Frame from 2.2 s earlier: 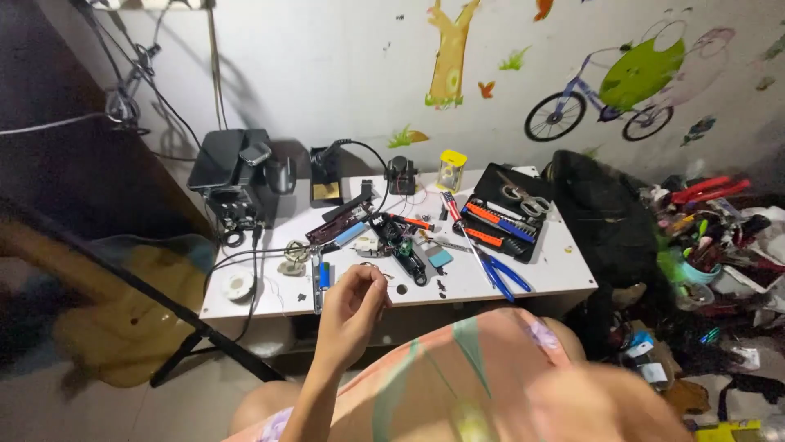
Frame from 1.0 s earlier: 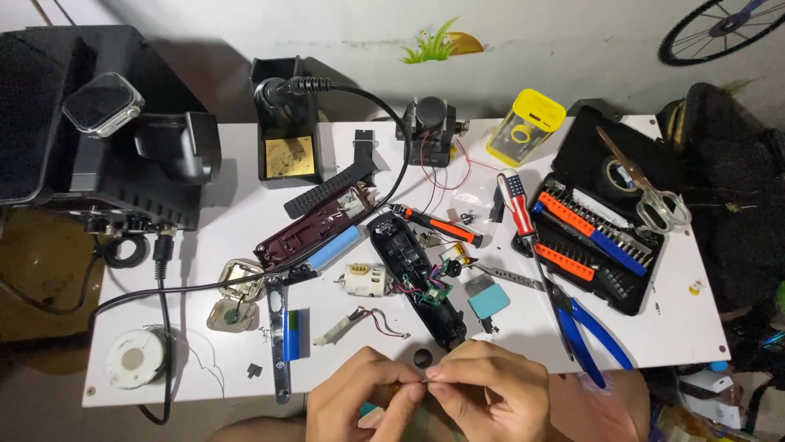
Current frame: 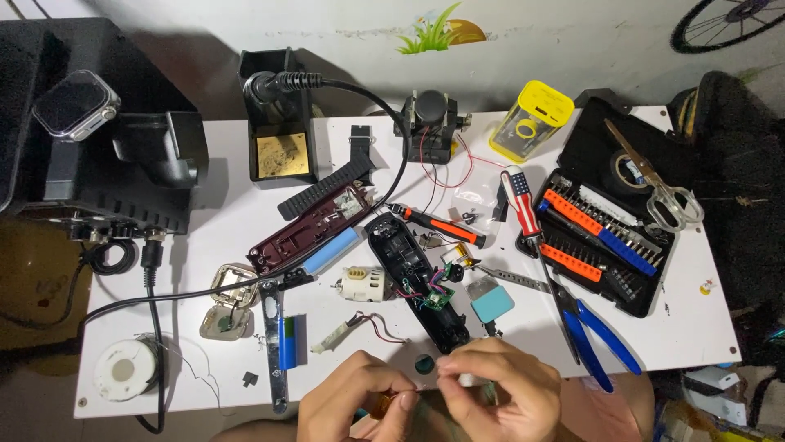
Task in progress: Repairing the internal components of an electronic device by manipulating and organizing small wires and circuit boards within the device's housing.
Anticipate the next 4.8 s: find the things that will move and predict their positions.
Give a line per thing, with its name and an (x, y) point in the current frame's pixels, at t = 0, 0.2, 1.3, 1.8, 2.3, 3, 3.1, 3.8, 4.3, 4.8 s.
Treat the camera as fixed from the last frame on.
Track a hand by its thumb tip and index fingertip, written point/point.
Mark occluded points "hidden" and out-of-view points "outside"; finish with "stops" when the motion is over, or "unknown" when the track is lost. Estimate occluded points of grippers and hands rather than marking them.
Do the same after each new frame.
left hand: (413, 383)/(412, 401) (386, 361)/(388, 372) (420, 298)/(416, 296) stops
right hand: (444, 372)/(447, 364) (485, 333)/(483, 319) (457, 306)/(459, 308) stops

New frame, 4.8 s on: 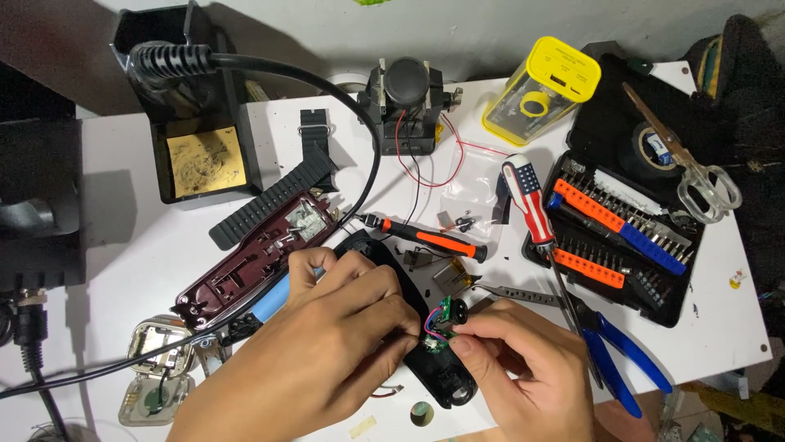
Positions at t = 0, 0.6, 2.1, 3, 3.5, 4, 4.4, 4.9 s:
small amber component with thin wire leads: hidden hidden hidden (368, 338) (296, 295) hidden hidden hidden
green circuit board with colored wires: (440, 323) (441, 323) (440, 323) (441, 323) (445, 322) (445, 322) (446, 321) (455, 311)
black plastic device housing: (413, 314) (414, 314) (414, 314) (411, 314) (411, 314) (414, 317) (416, 312) (424, 296)
left hand: (418, 340)/(409, 337) (418, 340)/(412, 335) (418, 339)/(410, 338) (402, 344)/(399, 344) (327, 287)/(337, 300) (373, 288)/(364, 307) (361, 289)/(370, 306) (387, 306)/(381, 317)
right hand: (460, 336)/(457, 337) (460, 336)/(457, 337) (460, 335)/(458, 336) (461, 336)/(457, 335) (456, 366)/(479, 328) (400, 357)/(441, 289) (406, 347)/(431, 279) (416, 333)/(447, 265)

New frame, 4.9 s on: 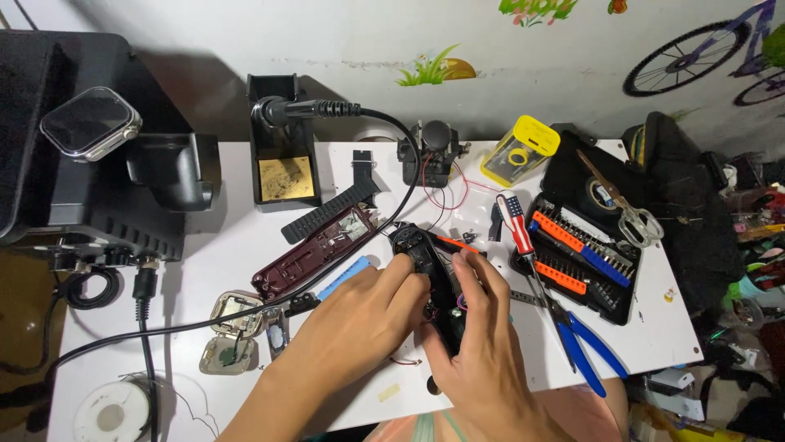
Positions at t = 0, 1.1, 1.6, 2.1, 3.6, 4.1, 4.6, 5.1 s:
green circuit board with colored wires: (459, 308) (458, 306) (450, 311) (449, 316) stops
left hand: (411, 294)/(406, 301) (444, 320)/(440, 314) (444, 312)/(441, 311) (447, 309)/(442, 313) (445, 310)/(438, 318) stops
right hand: (430, 320)/(459, 259) (474, 315)/(472, 317) (468, 317)/(467, 318) (470, 317)/(466, 322) stops

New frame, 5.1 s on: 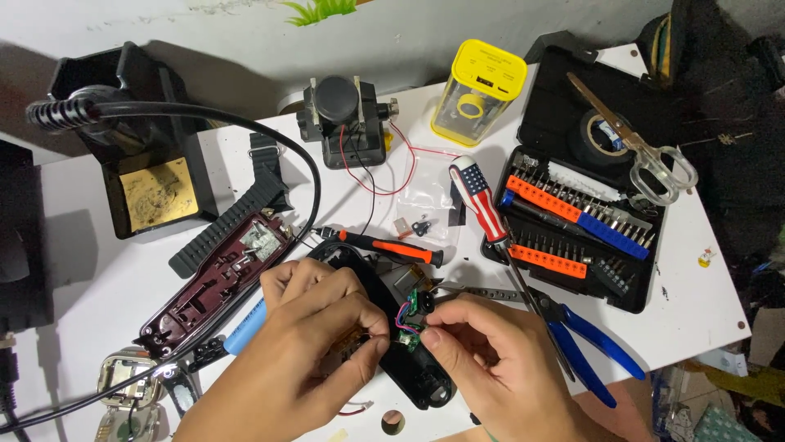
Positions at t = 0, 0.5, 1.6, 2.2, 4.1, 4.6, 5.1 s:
black plastic device housing: (388, 319) (388, 319) (387, 320) (387, 319) (376, 331) stops
right hand: (427, 332)/(429, 334) (427, 333)/(427, 335) (427, 333)/(428, 332) (427, 333)/(428, 332) (420, 441)/outside outside/(416, 426) (435, 430)/(439, 408)

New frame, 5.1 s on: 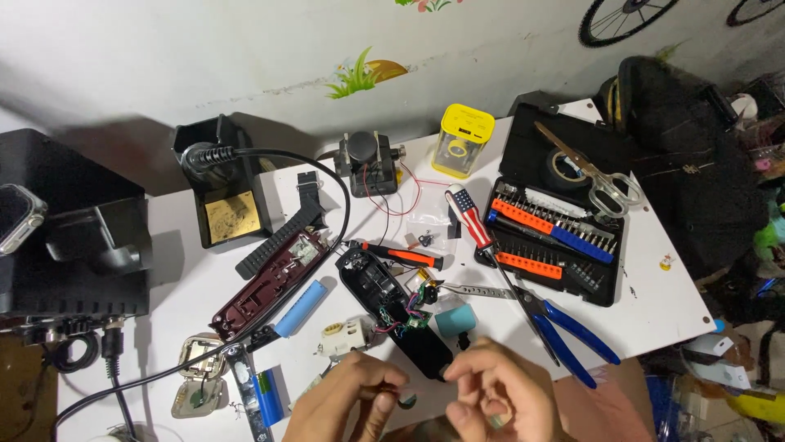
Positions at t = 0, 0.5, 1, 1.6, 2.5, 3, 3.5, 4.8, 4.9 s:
small amber component with thin wire leads: hidden (368, 382) (378, 390) (370, 383) (378, 374) (378, 389) stops
left hand: (396, 390)/(404, 386) (404, 378)/(401, 382) (410, 389)/(408, 387) (401, 376)/(402, 383) (404, 371)/(403, 370) (407, 379)/(406, 381) stops
right hand: (441, 400)/(444, 383) (456, 353)/(451, 342) (422, 382)/(421, 379) (452, 359)/(434, 355) (421, 376)/(420, 365) (425, 380)/(420, 375) stops

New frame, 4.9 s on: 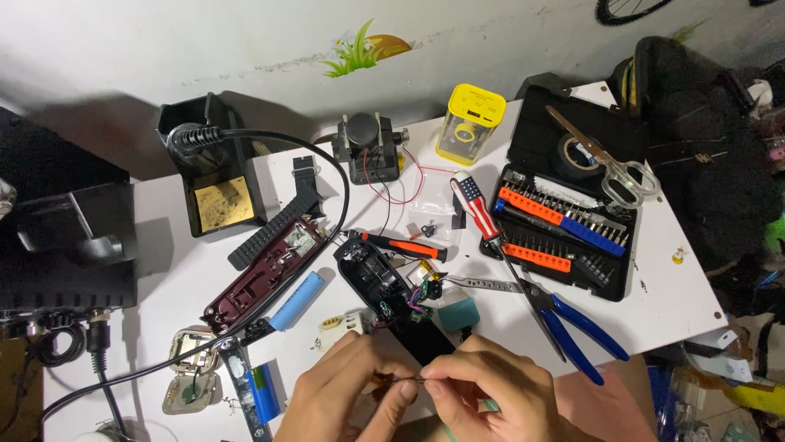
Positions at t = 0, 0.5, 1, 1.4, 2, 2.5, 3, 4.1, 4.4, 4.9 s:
small amber component with thin wire leads: (381, 387) (389, 385) (383, 393) (381, 396) (379, 393) (372, 341) (368, 337) (380, 329) stops
left hand: (416, 378)/(410, 380) (413, 379)/(413, 375) (416, 384)/(406, 388) (417, 387)/(409, 391) (415, 380)/(407, 383) (397, 333)/(401, 334) (399, 323)/(402, 326) (408, 314)/(413, 316) stops
right hand: (430, 375)/(426, 372) (434, 366)/(431, 369) (432, 378)/(429, 378) (430, 380)/(428, 382) (436, 380)/(430, 371) (449, 329)/(443, 314) (439, 321)/(442, 312) (440, 309)/(442, 316) stops

